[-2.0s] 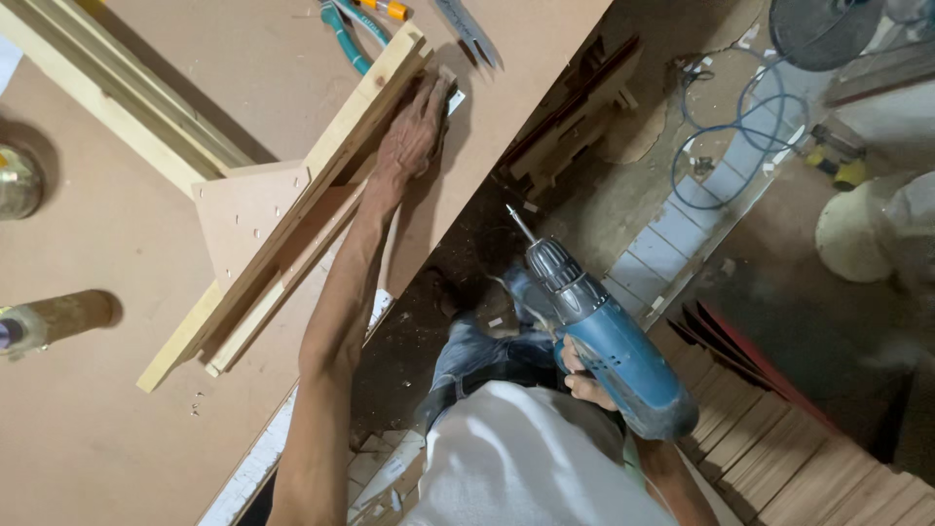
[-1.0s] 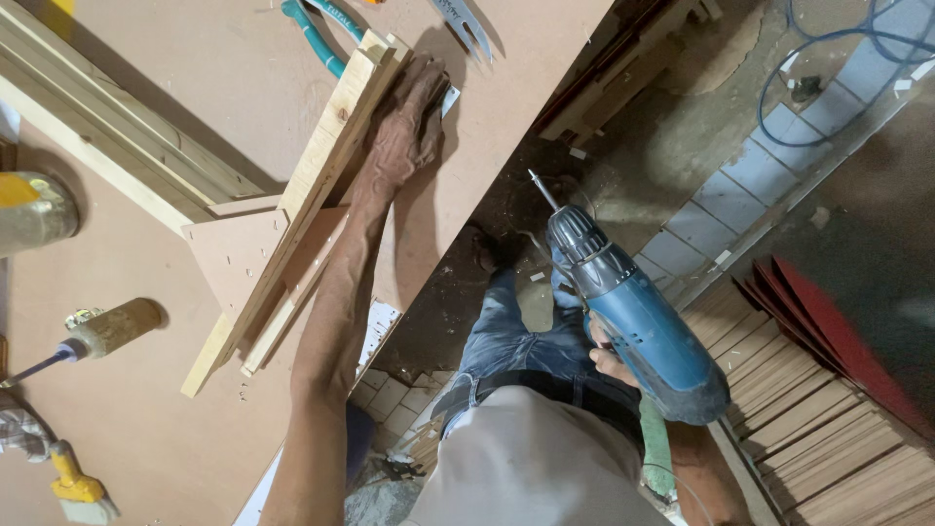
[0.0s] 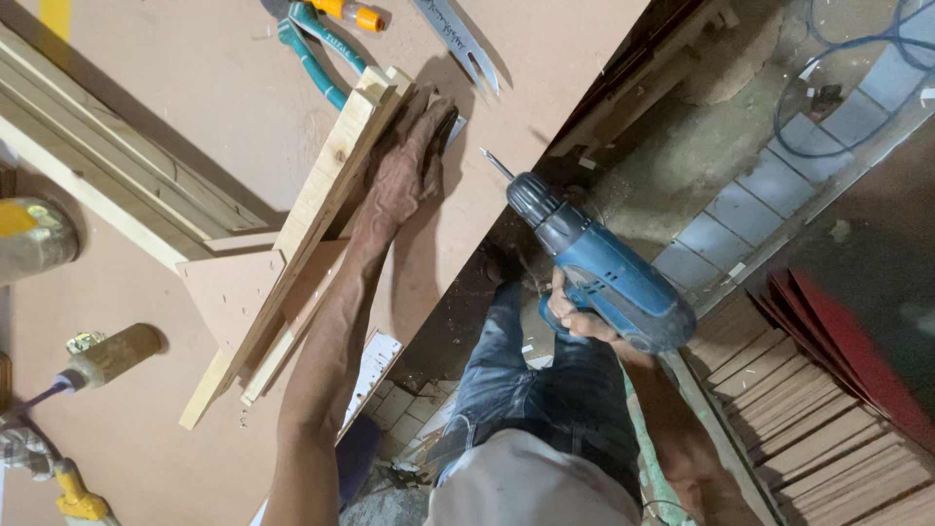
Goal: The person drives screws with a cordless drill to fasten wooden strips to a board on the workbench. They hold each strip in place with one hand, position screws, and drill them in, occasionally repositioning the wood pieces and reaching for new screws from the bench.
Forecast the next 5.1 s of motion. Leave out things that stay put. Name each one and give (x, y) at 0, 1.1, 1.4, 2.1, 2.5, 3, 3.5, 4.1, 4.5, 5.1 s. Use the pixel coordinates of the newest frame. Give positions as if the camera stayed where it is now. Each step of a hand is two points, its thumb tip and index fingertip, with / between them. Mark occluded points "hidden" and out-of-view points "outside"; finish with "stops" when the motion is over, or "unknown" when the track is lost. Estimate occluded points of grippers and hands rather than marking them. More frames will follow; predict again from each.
blue cordless drill: (602, 270) (562, 234) (562, 238) (563, 248) (576, 230) (679, 288) (516, 347) (497, 425) (517, 446) (520, 444)
small silver screw: (484, 150) (448, 127) (448, 129) (450, 139) hidden hidden hidden hidden hidden hidden
small silver screw: hidden hidden hidden hidden hidden hidden (275, 377) (329, 365) (377, 339) (384, 350)
left hand: (423, 156)/(445, 104) (418, 167)/(434, 105) (419, 164)/(435, 103) (428, 171)/(440, 108) (440, 158)/(443, 98) (457, 267)/(448, 248) (283, 378)/(268, 380) (326, 369)/(326, 360) (363, 340)/(372, 333) (372, 348)/(386, 340)
right hand: (595, 287)/(564, 268) (568, 234)/(528, 243) (568, 238)/(514, 262) (586, 246)/(548, 260) (568, 269)/(545, 237) (634, 329)/(628, 300) (524, 348)/(495, 360) (508, 429)/(478, 434) (535, 449)/(521, 462) (541, 452)/(528, 464)

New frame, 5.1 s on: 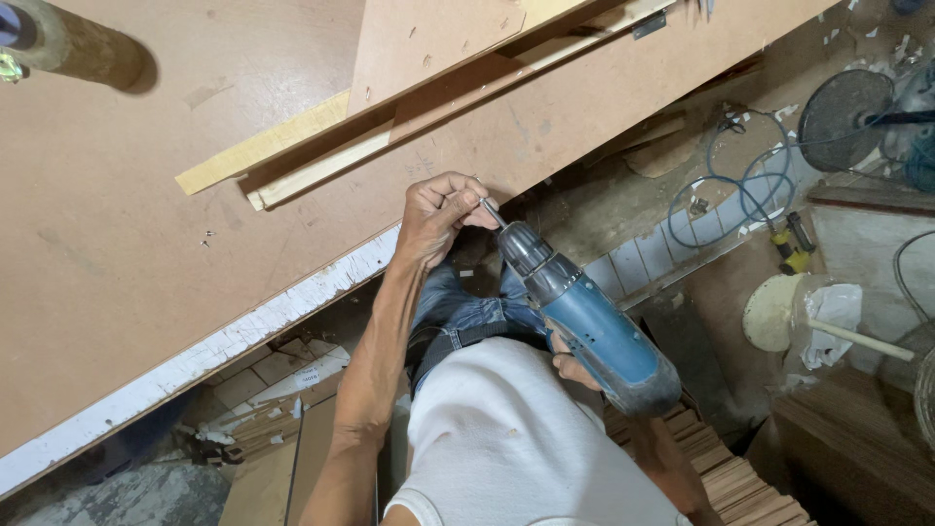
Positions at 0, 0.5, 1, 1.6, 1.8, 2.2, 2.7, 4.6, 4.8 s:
blue cordless drill: (592, 321) (626, 311) (673, 281) (638, 225) (621, 208) (622, 185) (616, 183) (644, 220) (670, 248)
small silver screw: (481, 200) (561, 167) (644, 119) (587, 88) (575, 68) (587, 56) (581, 50) hidden hidden
left hand: (473, 192)/(482, 193) (558, 156)/(564, 168) (647, 127)/(651, 135) (587, 77)/(589, 6) (594, 81)/(588, 5) (583, 72)/(586, 10) (570, 80)/(595, 11) (578, 84)/(615, 18) (585, 121)/(610, 77)
right hand: (614, 329)/(598, 340) (634, 311)/(612, 317) (670, 278)/(671, 277) (632, 237)/(617, 231) (621, 208)/(599, 205) (624, 191)/(596, 185) (620, 189)/(594, 181) (606, 238)/(612, 219) (622, 276)/(631, 247)

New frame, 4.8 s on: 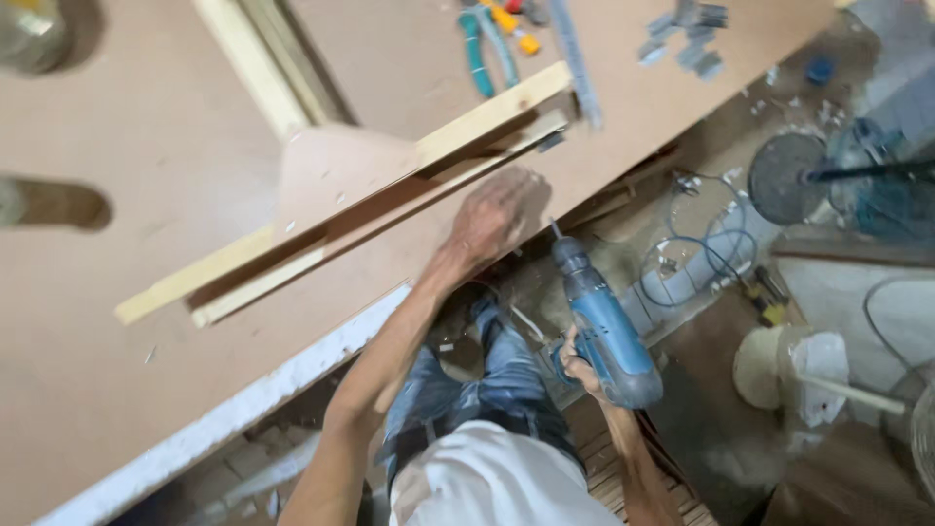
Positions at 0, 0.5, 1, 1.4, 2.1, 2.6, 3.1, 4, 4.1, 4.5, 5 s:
blue cordless drill: (606, 329) (539, 317) (504, 347) (510, 384) (537, 387) (538, 387) (535, 392) (662, 379) (686, 376) (716, 377) (685, 357)
small silver hinge: hidden hidden hidden hidden hidden hidden hidden hidden (652, 54) (650, 72) (628, 132)
small silver screw: hidden (173, 338) (177, 334) (289, 321) (399, 280) (404, 277) (416, 278) (636, 217) (666, 217) (703, 231) (654, 210)
left hand: (514, 217)/(529, 181) (210, 366)/(194, 361) (186, 331)/(178, 331) (288, 319)/(290, 309) (393, 276)/(408, 274) (398, 272)/(412, 271) (412, 271)/(424, 270) (621, 146)/(626, 160) (626, 91)/(617, 96) (635, 70)/(635, 62) (606, 131)/(614, 121)
right hand: (566, 358)/(571, 329) (540, 328)/(509, 336) (492, 395)/(481, 372) (491, 428)/(492, 406) (516, 417)/(516, 413) (520, 414)/(514, 406) (541, 402)/(515, 402) (620, 398)/(613, 361) (633, 390)/(638, 361) (658, 392)/(675, 351) (667, 363)/(647, 343)

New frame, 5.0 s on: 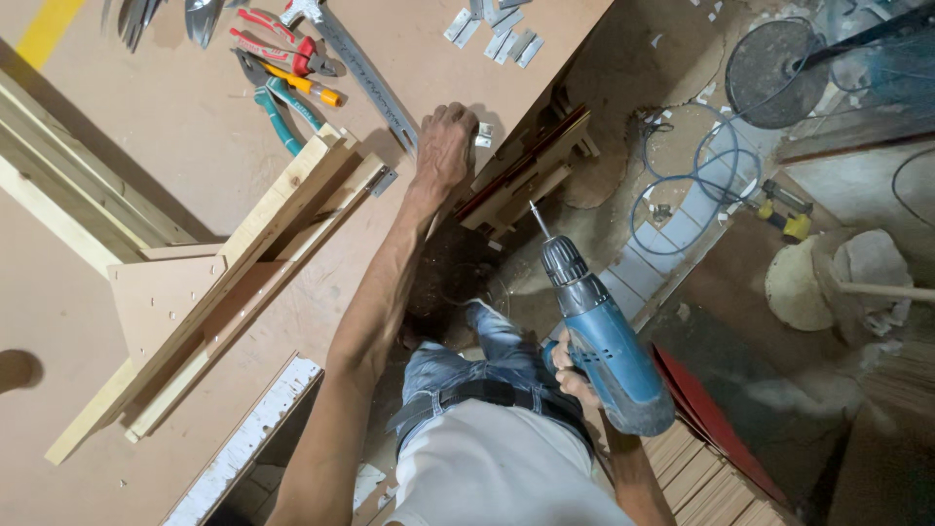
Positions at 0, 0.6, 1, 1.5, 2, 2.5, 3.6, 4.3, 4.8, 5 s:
blue cordless drill: (606, 345) (612, 342) (540, 329) (462, 410) (433, 434) (467, 451) (346, 497) (315, 481) (303, 476) (290, 472)
small silver hinge: (481, 134) (451, 218) (159, 432) (173, 419) (183, 411) (173, 413) (181, 415) (185, 412) stops
small silver screw: (530, 205) (527, 210) (431, 209) (351, 290) (316, 324) (352, 343) (270, 396) (244, 391) (222, 395) (204, 397)
left hand: (467, 136)/(473, 123) (445, 229)/(443, 221) (194, 415)/(182, 420) (200, 410)/(183, 409) (199, 398)/(172, 411) (193, 382)/(145, 397) (192, 405)/(166, 399) stops
right hand: (587, 356)/(566, 340) (576, 375)/(566, 338) (505, 379)/(496, 339) (437, 458)/(425, 422) (412, 481)/(399, 444) (440, 494)/(426, 458) outside/(312, 503) (286, 525)/(284, 484) (277, 521)/(275, 481) (264, 519)/(263, 483)

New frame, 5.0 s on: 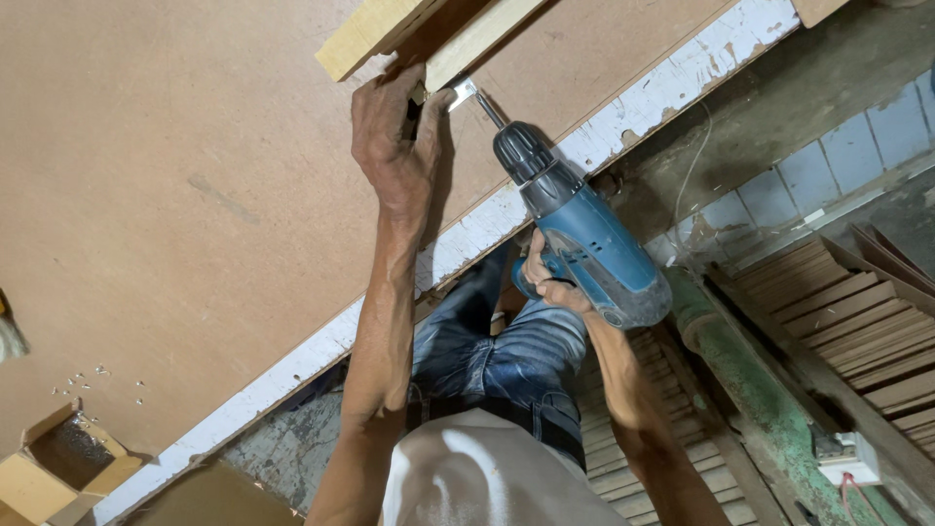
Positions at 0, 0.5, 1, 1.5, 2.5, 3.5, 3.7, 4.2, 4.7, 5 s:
blue cordless drill: (584, 234) (577, 225) (576, 227) (576, 227) (569, 243) (651, 302) (638, 305) (628, 314) (630, 319) (629, 327)
small silver screw: hidden hidden hidden hidden hidden hidden (375, 172) (393, 193) (439, 214) (441, 225)
left hand: (450, 100)/(421, 73) (442, 104)/(422, 75) (442, 104)/(420, 75) (444, 106)/(421, 75) (455, 110)/(430, 78) (401, 174)/(380, 158) (399, 161)/(387, 157) (409, 166)/(418, 154) (445, 188)/(458, 179) (447, 197)/(463, 189)
right hand: (535, 287)/(535, 241) (532, 284)/(527, 235) (528, 280)/(530, 229) (528, 279)/(529, 233) (572, 237)/(574, 246) (654, 320)/(622, 312) (652, 320)/(612, 321) (653, 311)/(599, 319) (637, 315)/(583, 330) (599, 316)/(607, 355)

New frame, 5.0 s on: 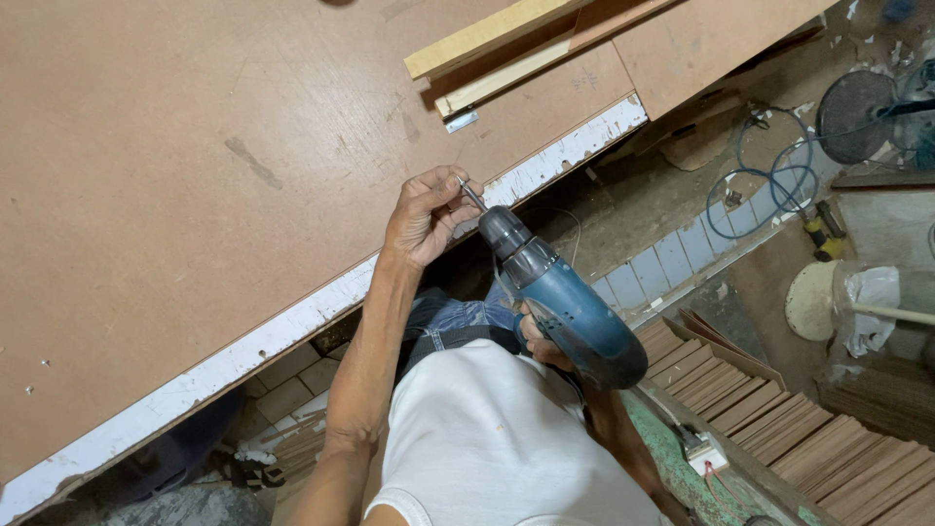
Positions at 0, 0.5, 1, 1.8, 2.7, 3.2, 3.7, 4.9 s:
blue cordless drill: (565, 302) (561, 306) (578, 298) (565, 302) (503, 256) (491, 249) stops
small silver screw: (462, 183) (459, 186) (474, 185) (473, 170) (444, 140) (434, 135) (428, 132) (433, 139)
left hand: (454, 179)/(463, 178) (455, 183)/(458, 183) (472, 184)/(472, 180) (470, 173)/(474, 164) (432, 129)/(437, 102) (442, 149)/(434, 107) (444, 143)/(438, 105) (423, 131)/(441, 106)
right hand: (542, 301)/(553, 320) (573, 307)/(526, 309) (590, 308)/(553, 307) (557, 308)/(534, 308) (466, 292)/(465, 259) (458, 288)/(449, 260) (458, 290)/(447, 260) (446, 284)/(448, 261)

